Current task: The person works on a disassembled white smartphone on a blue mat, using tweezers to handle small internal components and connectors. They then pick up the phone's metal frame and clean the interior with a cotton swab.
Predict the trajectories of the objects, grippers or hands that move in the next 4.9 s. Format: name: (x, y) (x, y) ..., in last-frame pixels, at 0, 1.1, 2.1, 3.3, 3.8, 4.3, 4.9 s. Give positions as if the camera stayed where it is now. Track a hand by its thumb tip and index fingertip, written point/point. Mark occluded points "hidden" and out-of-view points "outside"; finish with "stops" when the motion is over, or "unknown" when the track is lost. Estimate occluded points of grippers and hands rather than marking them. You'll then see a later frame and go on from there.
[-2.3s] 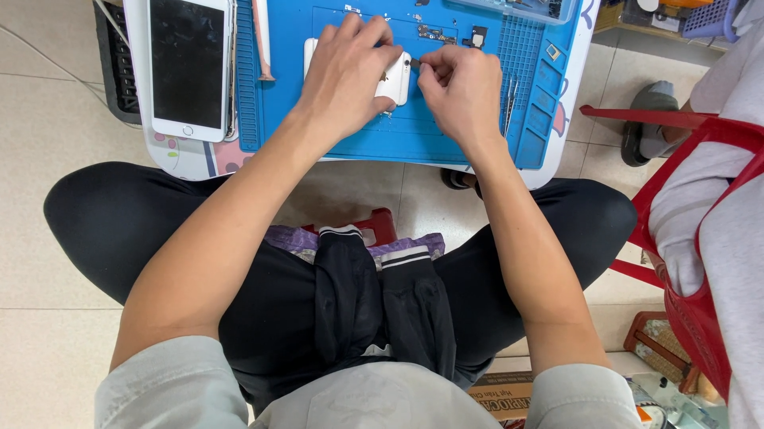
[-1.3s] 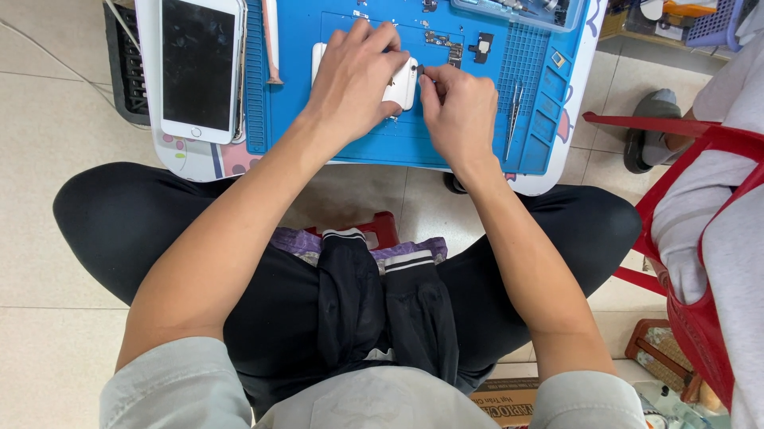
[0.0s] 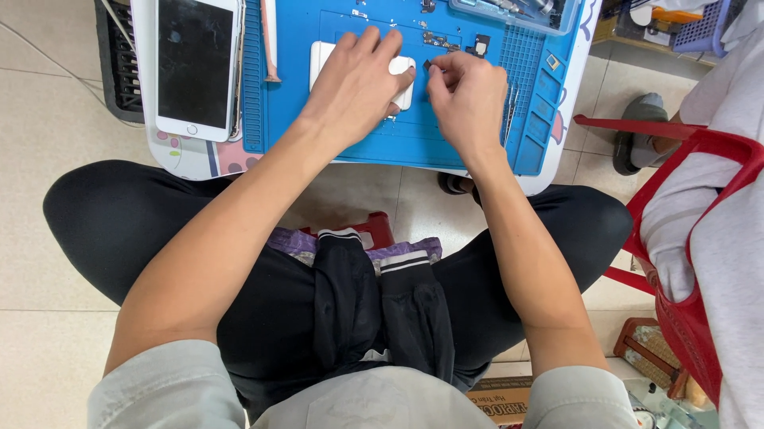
small flat metal scraper blade: (429, 66) hidden (552, 70) (444, 43) (425, 49) (429, 53) (406, 69)
left hand: (394, 104)/(406, 68) outside outside (337, 112)/(339, 54) (328, 97)/(330, 62) (332, 98)/(340, 57) (334, 99)/(339, 57)
right hand: (436, 69)/(430, 68) (657, 71)/(647, 61) (563, 75)/(551, 67) (454, 46)/(446, 38) (431, 54)/(429, 43) (437, 56)/(435, 51) (417, 75)/(413, 71)

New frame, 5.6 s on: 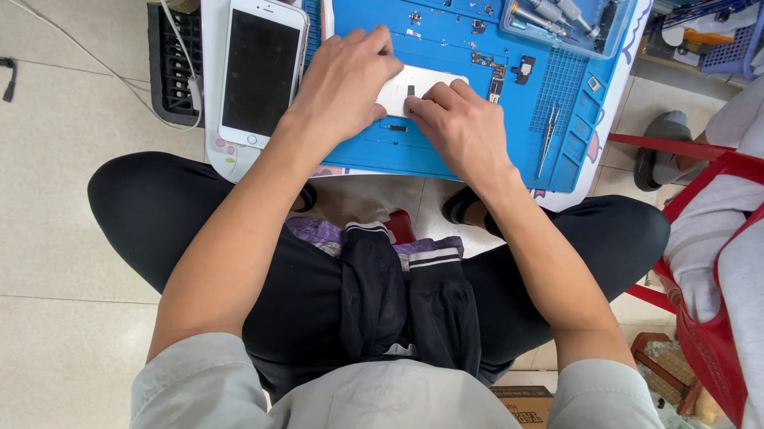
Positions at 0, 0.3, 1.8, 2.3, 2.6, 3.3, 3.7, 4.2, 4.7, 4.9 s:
small flat metal scraper blade: (411, 93) (412, 87) (413, 74) (456, 72) (503, 80) (478, 108) (461, 121) stops
left hand: (379, 109)/(381, 82) (378, 108)/(384, 81) (380, 111)/(386, 75) (380, 108)/(402, 75) (384, 110)/(409, 84) (384, 110)/(405, 82) (422, 88)/(406, 76) (440, 117)/(440, 98) stops
right hand: (416, 100)/(415, 105) (410, 97)/(412, 97) (437, 83)/(418, 89) (473, 69)/(463, 67) (517, 79)/(509, 79) (484, 120)/(479, 114) (462, 136)/(461, 129) stops

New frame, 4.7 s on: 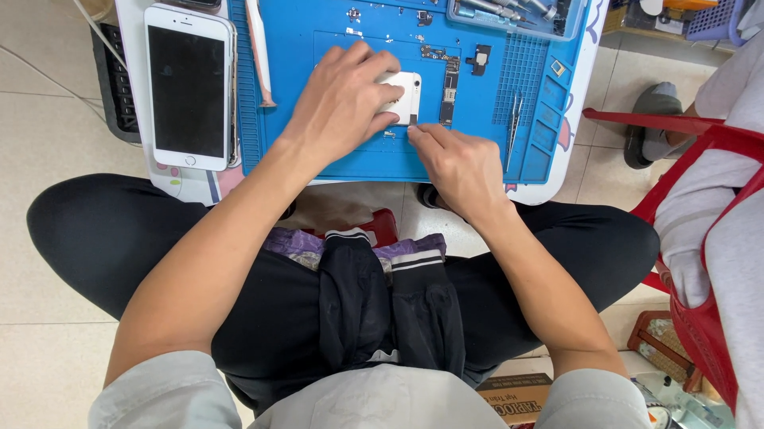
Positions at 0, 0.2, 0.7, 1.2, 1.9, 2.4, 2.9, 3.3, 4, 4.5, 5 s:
small flat metal scraper blade: (413, 120) (413, 119) (413, 119) (414, 113) (413, 106) (413, 99) (413, 94) (411, 93) (411, 92) (417, 84) (431, 91)
left hand: (394, 117)/(391, 97) (394, 117)/(392, 97) (394, 117)/(390, 97) (393, 116)/(390, 97) (393, 116)/(390, 98) (393, 113)/(390, 99) (392, 115)/(392, 98) (393, 114)/(392, 96) (392, 115)/(391, 97) (393, 116)/(393, 96) (396, 113)/(409, 78)
right hand: (421, 136)/(414, 133) (419, 135)/(413, 132) (417, 134)/(414, 131) (417, 126)/(413, 124) (411, 117)/(414, 121) (418, 108)/(420, 117) (417, 101)/(419, 114) (414, 101)/(425, 118) (414, 100)/(423, 120) (431, 90)/(425, 103) (443, 97)/(434, 91)

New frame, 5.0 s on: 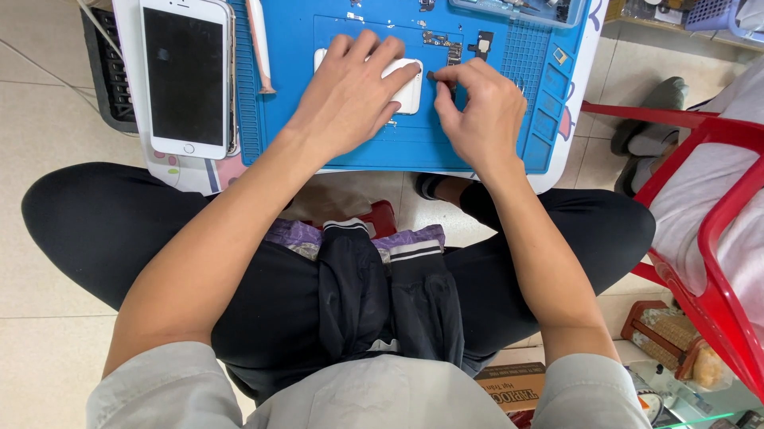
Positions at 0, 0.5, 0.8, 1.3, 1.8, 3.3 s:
small flat metal scraper blade: (432, 76) (432, 62) (429, 69) (427, 70) (423, 68) (568, 32)
left hand: (396, 100)/(409, 64) (395, 96)/(408, 80) (395, 104)/(400, 77) (396, 104)/(399, 77) (394, 103)/(402, 75) (381, 64)/(387, 68)
right hand: (444, 83)/(435, 77) (440, 62)/(439, 70) (438, 68)/(436, 82) (435, 69)/(427, 85) (431, 68)/(422, 85) (582, 31)/(578, 27)

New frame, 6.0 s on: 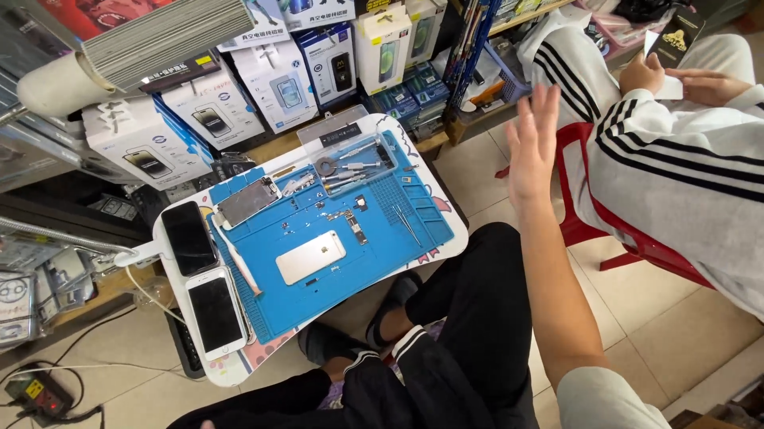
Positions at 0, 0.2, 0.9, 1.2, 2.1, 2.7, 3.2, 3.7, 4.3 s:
right hand: (517, 126)/(564, 88) (489, 197)/(503, 184) (516, 142)/(553, 108) (494, 193)/(504, 171) (492, 394)/(538, 348) (478, 358)/(533, 314) (482, 301)/(528, 254) (440, 181)/(456, 136) (409, 156)/(405, 148)

